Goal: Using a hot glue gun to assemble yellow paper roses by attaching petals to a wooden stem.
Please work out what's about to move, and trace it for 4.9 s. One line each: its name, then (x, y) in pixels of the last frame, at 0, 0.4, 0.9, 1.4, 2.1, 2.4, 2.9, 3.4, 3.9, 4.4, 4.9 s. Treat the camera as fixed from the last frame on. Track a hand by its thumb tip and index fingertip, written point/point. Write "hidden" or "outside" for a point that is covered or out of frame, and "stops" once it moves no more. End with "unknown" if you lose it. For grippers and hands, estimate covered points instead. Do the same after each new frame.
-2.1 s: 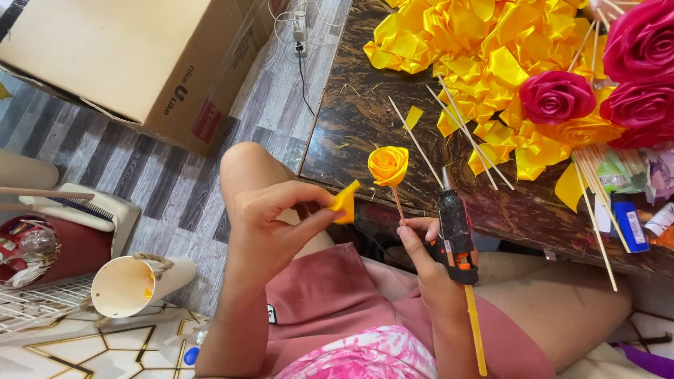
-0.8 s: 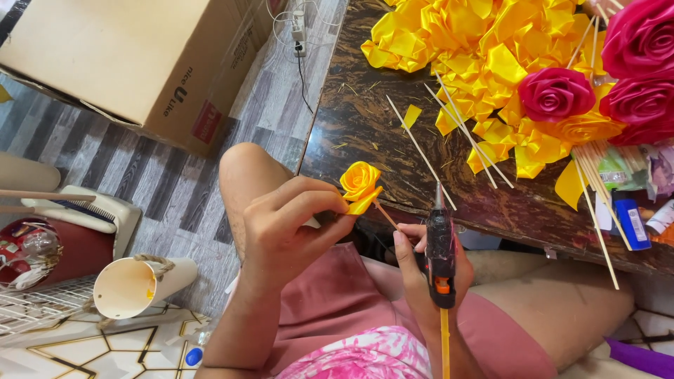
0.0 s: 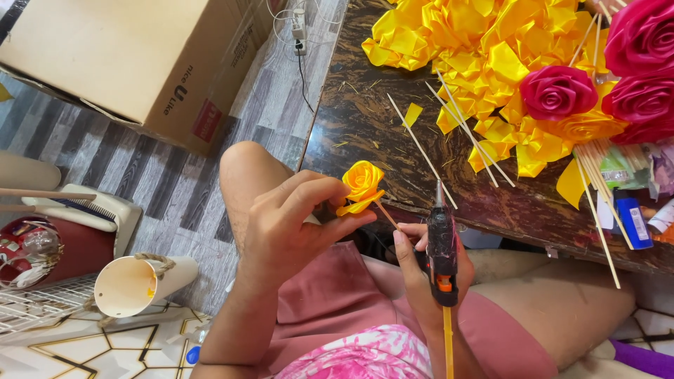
black hot glue gun: (441, 253) (441, 253) (440, 256) (471, 260) (467, 268) (463, 270) (459, 271) (446, 291) (448, 284) stops
yellow rose on wooden stem: (362, 181) (361, 182) (358, 182) (424, 190) (412, 214) (400, 217) (398, 220) (359, 231) (367, 235) (382, 249) (378, 256)
yellow folded petal: (360, 204) (362, 200) (348, 205) (399, 215) (382, 216) (374, 217) (373, 216) hidden hidden hidden hidden
left hand: (368, 217)/(340, 196) (366, 206)/(342, 190) (371, 190)/(342, 167) (395, 245)/(357, 196) (402, 236)/(369, 198) (398, 239)/(367, 197) (398, 243)/(370, 197) (366, 248)/(350, 200) (369, 257)/(358, 199) (371, 268)/(368, 179) (370, 274)/(377, 181)
right hand: (400, 233)/(420, 253) (400, 233)/(419, 253) (399, 232)/(418, 252) (421, 229)/(439, 252) (419, 239)/(438, 256) (417, 242)/(435, 258) (413, 244)/(433, 262) (411, 251)/(434, 273) (407, 252)/(429, 274) (408, 259)/(429, 277) (405, 267)/(426, 279)

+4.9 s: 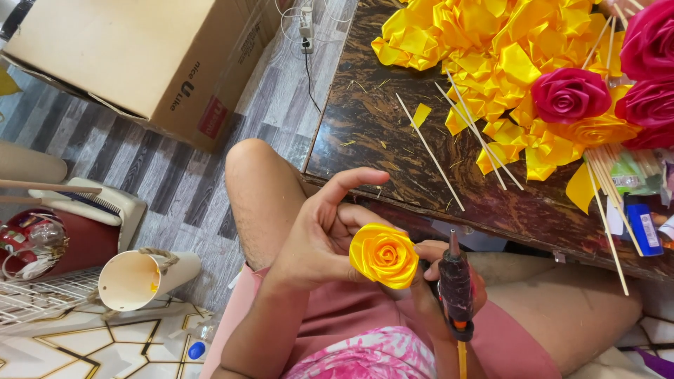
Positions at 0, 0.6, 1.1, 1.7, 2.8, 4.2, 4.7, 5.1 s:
black hot glue gun: (455, 287) (452, 288) (452, 290) (450, 289) (469, 281) (482, 275) (488, 276) (478, 279)
yellow rose on wooden stem: (384, 256) (384, 269) (380, 267) (372, 259) (406, 242) (456, 234) (464, 233) (432, 239)
left hand: (377, 273)/(385, 180) (368, 281)/(392, 199) (371, 277)/(396, 185) (376, 273)/(383, 185) (375, 224)/(381, 232) (400, 288)/(426, 241) (391, 269)/(391, 221) (423, 247)/(430, 205)
right hand: (411, 267)/(431, 280) (397, 270)/(428, 281) (394, 266)/(429, 283) (407, 260)/(432, 281) (420, 254)/(445, 274) (431, 249)/(459, 221) (431, 247)/(439, 247) (424, 259)/(479, 234)

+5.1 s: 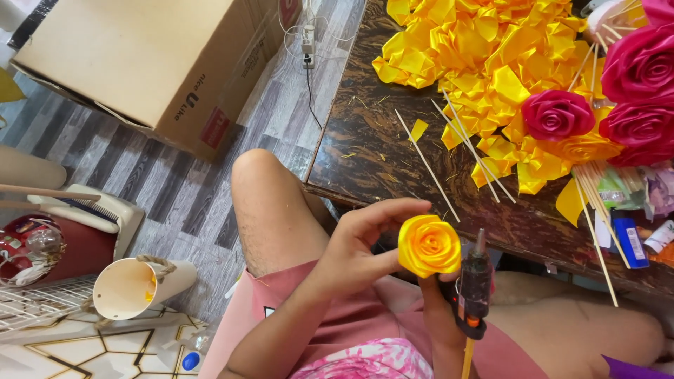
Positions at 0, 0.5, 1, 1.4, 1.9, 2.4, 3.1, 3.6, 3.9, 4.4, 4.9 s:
black hot glue gun: (474, 286) (456, 284) (460, 273) (461, 269) (468, 272) (476, 268) (523, 277) (503, 254) (503, 246) (450, 297) (440, 299)
yellow rose on wooden stem: (430, 245) (391, 236) (411, 260) (369, 186) (438, 90) (460, 121) (424, 229) (377, 209) (385, 215) (351, 190) (364, 203)
yellow folded petal: (454, 134) (454, 134) (454, 134) (454, 134) (454, 134) (455, 168) (457, 241) (421, 245) (424, 236) (384, 217) (390, 228)
thin wooden skewer: (474, 151) (474, 151) (474, 151) (474, 151) (474, 151) (495, 158) (474, 157) stops
left hand: (421, 251)/(428, 211) (391, 256)/(404, 218) (407, 262)/(411, 249) (359, 194)/(359, 190) (421, 110)/(417, 98) (441, 121)/(432, 123) (431, 241)/(419, 243) (401, 249)/(402, 235) (411, 241)/(404, 233) (375, 215)/(377, 210) (380, 224)/(382, 219)
right hand: (422, 266)/(474, 242) (413, 261)/(433, 282) (415, 256)/(430, 267) (416, 254)/(436, 269) (425, 254)/(442, 267) (434, 255)/(448, 266) (454, 263)/(481, 271) (434, 248)/(466, 255) (434, 244)/(463, 251) (418, 286)/(423, 289) (414, 289)/(429, 304)

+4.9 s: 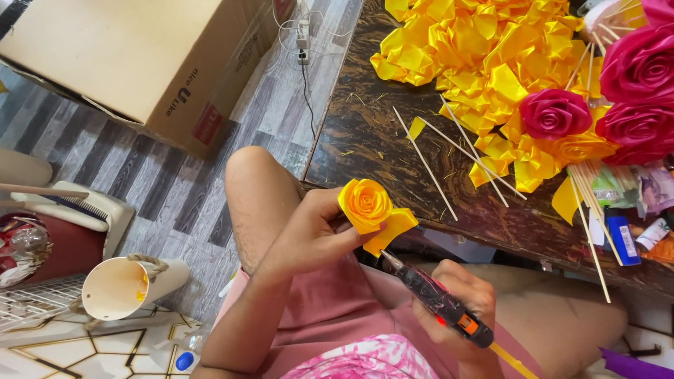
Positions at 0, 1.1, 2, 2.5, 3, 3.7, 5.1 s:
black hot glue gun: (439, 301) (442, 291) (455, 280) (442, 246) (445, 264) (459, 252) (475, 275)
yellow rose on wooden stem: (364, 204) (369, 207) (370, 215) (394, 225) (396, 205) (401, 186) (436, 234)
yellow folded petal: (391, 231) (390, 233) (384, 243) (425, 267) (430, 244) (402, 238) (409, 244)
left hand: (381, 226)/(382, 221) (382, 228)/(384, 225) (381, 238)/(382, 234) (411, 263)/(418, 251) (413, 242)/(417, 232) (398, 234)/(389, 221) (403, 259)/(402, 238)
right hand: (413, 291)/(429, 306) (419, 279)/(427, 294) (431, 267)/(441, 289) (427, 251)/(401, 241) (394, 258)/(410, 228) (409, 247)/(431, 259) (414, 281)/(443, 281)

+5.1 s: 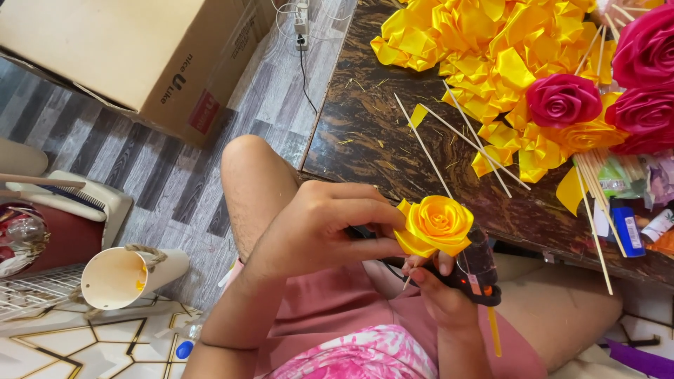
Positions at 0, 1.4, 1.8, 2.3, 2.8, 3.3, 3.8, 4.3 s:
black hot glue gun: (476, 265) (477, 277) (493, 293) (485, 294) (481, 297) (479, 297) (477, 301) (478, 284)
yellow rose on wooden stem: (438, 224) (452, 241) (453, 283) (440, 292) (429, 285) (422, 283) (409, 280) (411, 235)
yellow folded petal: (412, 236) (420, 224) (421, 250) (415, 261) (407, 264) hidden hidden hidden
left hand: (404, 251)/(403, 229) (431, 264)/(421, 220) (422, 295)/(419, 256) (412, 305)/(404, 254) (411, 305)/(408, 250) (400, 304)/(409, 222) (396, 296)/(413, 212) (408, 258)/(411, 192)
right hand: (414, 271)/(444, 271) (416, 270)/(438, 273) (419, 271)/(428, 272) (418, 271)/(427, 276) (417, 273)/(425, 281) (417, 274)/(425, 286) (420, 299)/(444, 299) (418, 277)/(446, 288)

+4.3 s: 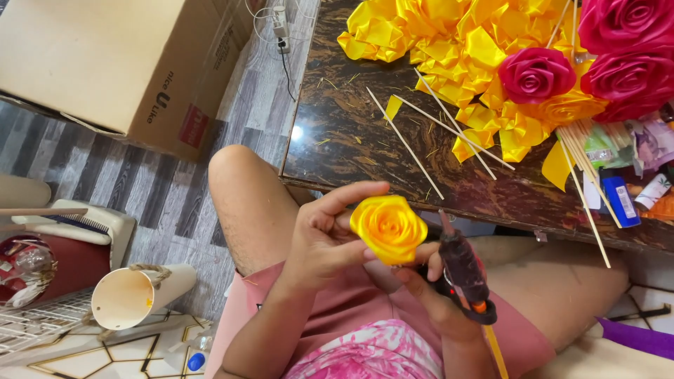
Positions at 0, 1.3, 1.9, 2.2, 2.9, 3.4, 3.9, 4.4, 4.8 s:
black hot glue gun: (463, 272) (463, 263) (451, 277) (506, 254) (494, 274) (493, 274) (475, 254) (487, 251) (496, 248)
yellow rose on wooden stem: (389, 228) (409, 212) (380, 217) (386, 238) (389, 256) (397, 250) (396, 302) (392, 290) (394, 284)
left hand: (380, 253)/(382, 185) (384, 228)/(385, 179) (371, 238)/(366, 168) (368, 249)/(353, 177) (372, 263)/(354, 210) (373, 254)/(369, 227) (370, 298)/(386, 274) (367, 282)/(389, 263) (370, 281)/(388, 262)
right hand: (404, 269)/(432, 278) (403, 262)/(432, 266) (395, 268)/(425, 279) (439, 264)/(462, 260) (420, 264)/(453, 273) (426, 266)/(453, 276) (426, 278)/(445, 277) (425, 272)/(450, 272) (427, 269)/(457, 267)

